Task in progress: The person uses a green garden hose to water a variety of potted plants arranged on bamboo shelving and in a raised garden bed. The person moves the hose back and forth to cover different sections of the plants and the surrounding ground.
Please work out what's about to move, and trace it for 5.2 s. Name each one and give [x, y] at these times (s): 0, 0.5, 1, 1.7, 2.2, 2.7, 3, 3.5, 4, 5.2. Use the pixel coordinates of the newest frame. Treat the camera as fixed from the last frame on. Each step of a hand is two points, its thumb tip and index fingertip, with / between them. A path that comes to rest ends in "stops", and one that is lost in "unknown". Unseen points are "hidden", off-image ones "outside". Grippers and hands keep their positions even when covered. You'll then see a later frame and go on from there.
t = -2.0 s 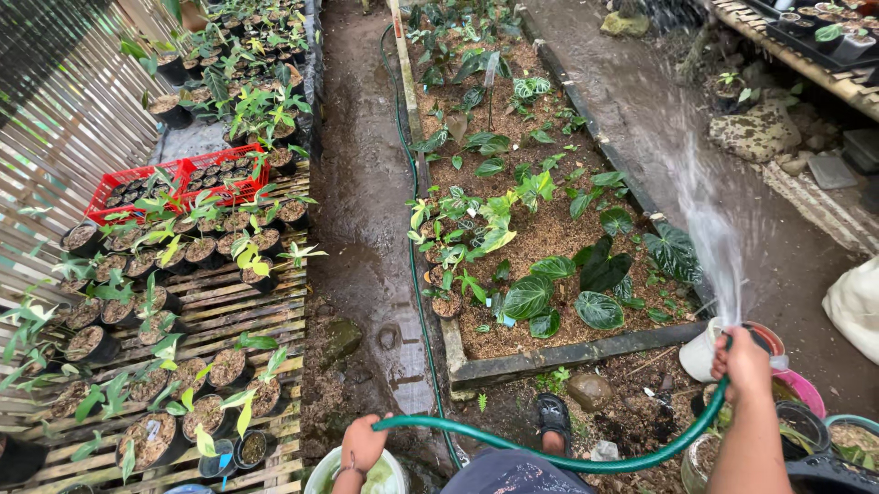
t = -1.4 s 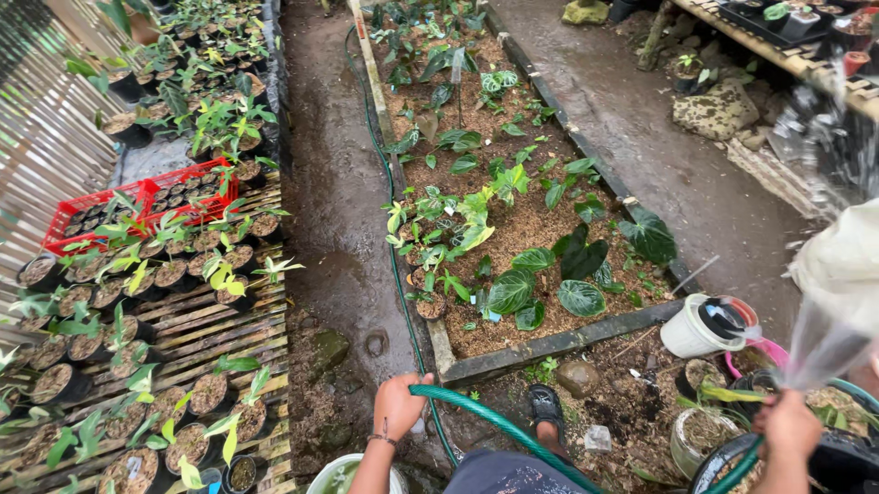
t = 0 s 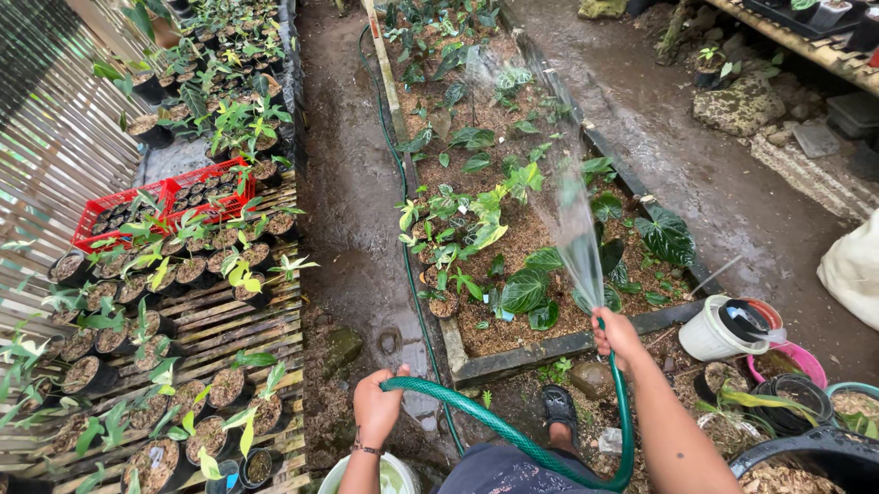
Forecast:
green garden hose: [529, 447] [519, 439] [518, 441] [518, 442] [517, 440] [516, 439] [518, 443] [520, 448] [525, 453] [546, 456]
left hand: [406, 370]/[392, 396] [407, 372]/[391, 401] [404, 374]/[391, 403] [406, 375]/[390, 405] [407, 373]/[390, 405] [407, 375]/[392, 405] [409, 374]/[393, 404] [415, 377]/[398, 404] [422, 383]/[405, 410] [457, 369]/[437, 391]
right hand: [596, 310]/[597, 325] [580, 326]/[583, 341] [578, 324]/[580, 338] [572, 325]/[574, 339] [570, 328]/[574, 344] [579, 328]/[580, 342] [602, 316]/[600, 331] [605, 306]/[604, 321] [612, 311]/[613, 327] [650, 341]/[648, 356]

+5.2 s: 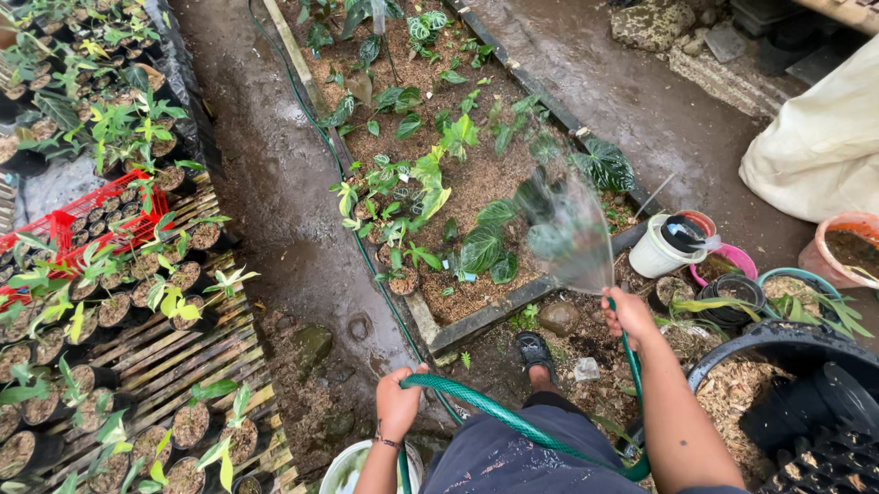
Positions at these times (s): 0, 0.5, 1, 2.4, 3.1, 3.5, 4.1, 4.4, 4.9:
green garden hose: [529, 431] [534, 419] [535, 418] [554, 420] [555, 418] [558, 427] [538, 424] stops
left hand: [425, 369]/[410, 396] [434, 345]/[417, 370] [442, 336]/[424, 360] [462, 337]/[444, 358] [466, 329]/[448, 351] [458, 339]/[443, 359] [428, 358]/[418, 384] [424, 366]/[412, 393] [421, 369]/[409, 397]
right hand: [606, 292]/[606, 306] [614, 306]/[615, 323] [610, 312]/[612, 328] [637, 342]/[637, 358] [643, 337]/[643, 352] [611, 338]/[615, 352] [569, 336]/[575, 348] [566, 332]/[574, 345] [534, 351]/[545, 362]

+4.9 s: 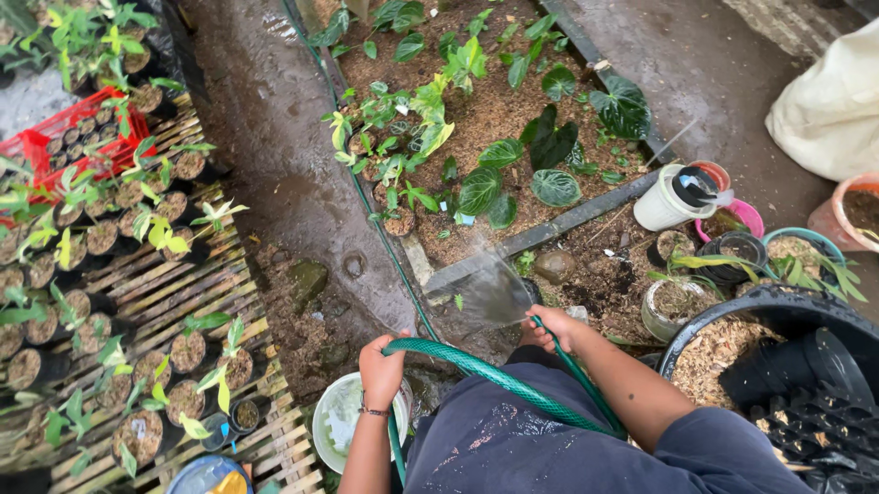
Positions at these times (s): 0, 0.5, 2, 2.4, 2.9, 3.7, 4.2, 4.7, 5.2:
green garden hose: [519, 391] [507, 394] [506, 392] [505, 381] [510, 350] [507, 362] [490, 363] [473, 368] [494, 384]
left hand: [407, 332]/[394, 359] [387, 346]/[377, 377] [390, 345]/[379, 376] [399, 342]/[387, 370] [403, 323]/[397, 351] [387, 356]/[385, 387] [373, 362]/[370, 395] [371, 370]/[367, 401] [384, 359]/[376, 389]
right hand: [526, 312]/[536, 324] [517, 292]/[525, 305] [510, 278]/[517, 289] [506, 267]/[515, 279] [503, 245]/[512, 255] [478, 220]/[490, 230] [471, 236]/[482, 247] [495, 221]/[500, 235] [512, 220]/[517, 235]

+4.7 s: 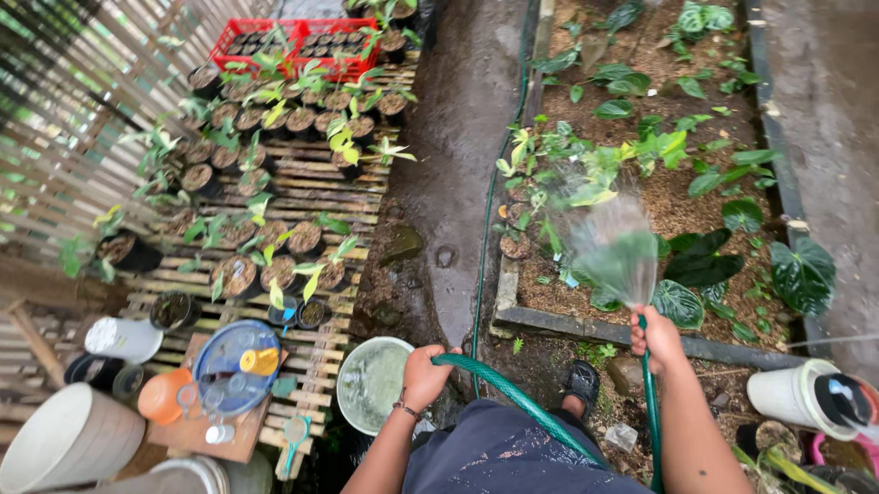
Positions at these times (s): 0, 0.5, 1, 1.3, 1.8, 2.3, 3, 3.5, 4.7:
green garden hose: [538, 414] [551, 441] [549, 443] [550, 445] [541, 423] [546, 427] [571, 455] [580, 451] [571, 454]
right hand: [639, 309]/[636, 324] [663, 319]/[659, 335] [647, 334]/[644, 351] [645, 335]/[643, 353] [652, 326]/[648, 341] [669, 322]/[664, 337] [724, 275]/[715, 295] [753, 238]/[744, 261] [761, 265]/[749, 284]

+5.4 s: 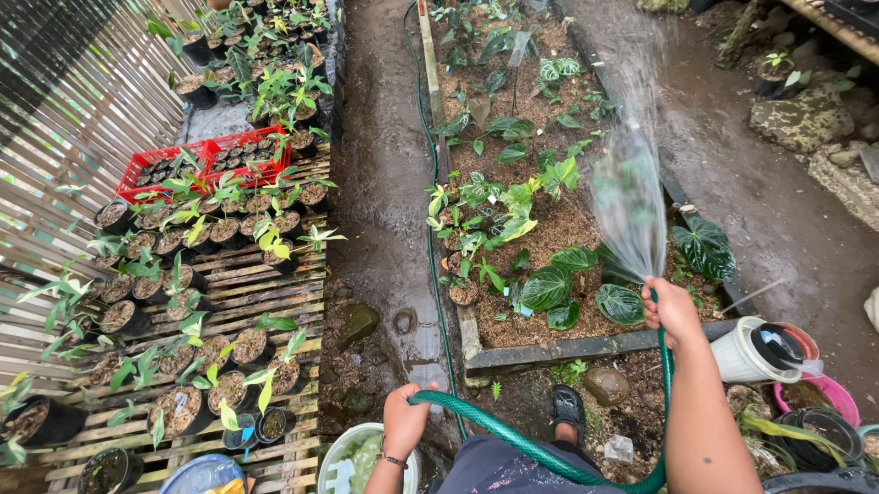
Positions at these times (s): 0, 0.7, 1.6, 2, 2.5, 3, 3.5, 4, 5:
left hand: [435, 384]/[418, 411] [440, 387]/[421, 413] [447, 387]/[430, 412] [450, 387]/[433, 410] [454, 386]/[436, 408] [462, 386]/[447, 406] [462, 385]/[448, 404] [455, 385]/[435, 408] [439, 390]/[422, 416]
right hand: [653, 280]/[650, 297] [655, 280]/[651, 295] [641, 301]/[641, 319] [649, 307]/[647, 323] [658, 325]/[658, 343] [660, 349]/[661, 368] [652, 351]/[651, 368] [631, 312]/[632, 330] [637, 232]/[639, 252]

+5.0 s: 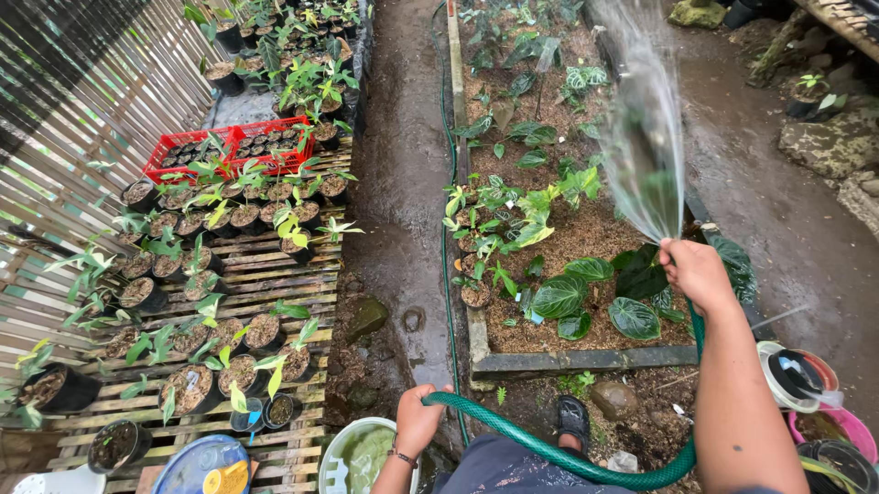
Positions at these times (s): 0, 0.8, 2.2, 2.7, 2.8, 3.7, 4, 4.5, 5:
green garden hose: [570, 462] [559, 464] [544, 454] stops
right hand: [662, 243]/[662, 264] [657, 270]/[658, 291] [637, 308]/[640, 329] [640, 313]/[644, 334] [636, 314]/[642, 335] [624, 330]/[631, 349] [625, 336]/[631, 354] [620, 336]/[626, 355] [618, 342]/[625, 360]

